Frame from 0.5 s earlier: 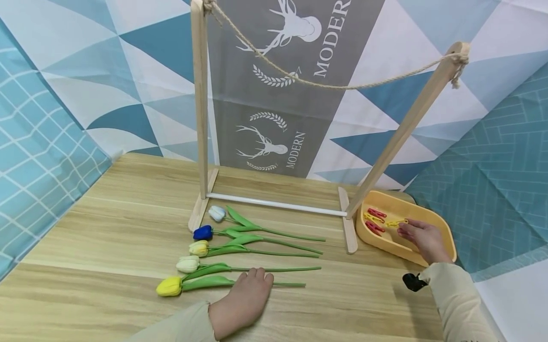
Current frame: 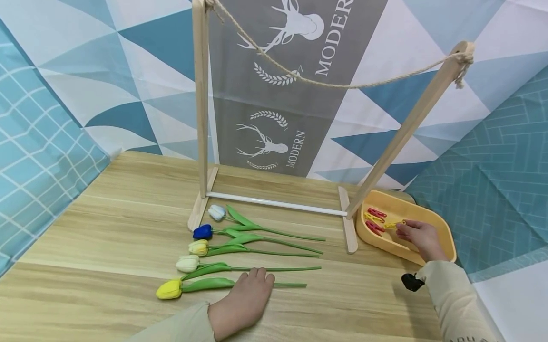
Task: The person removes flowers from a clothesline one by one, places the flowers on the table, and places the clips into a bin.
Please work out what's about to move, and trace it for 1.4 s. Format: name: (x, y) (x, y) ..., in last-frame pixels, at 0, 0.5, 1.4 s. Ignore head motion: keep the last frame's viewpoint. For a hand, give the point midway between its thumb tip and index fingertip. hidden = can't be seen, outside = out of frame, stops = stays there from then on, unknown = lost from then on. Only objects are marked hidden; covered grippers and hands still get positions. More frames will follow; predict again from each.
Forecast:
right hand: (398, 226) (397, 229) (400, 239)

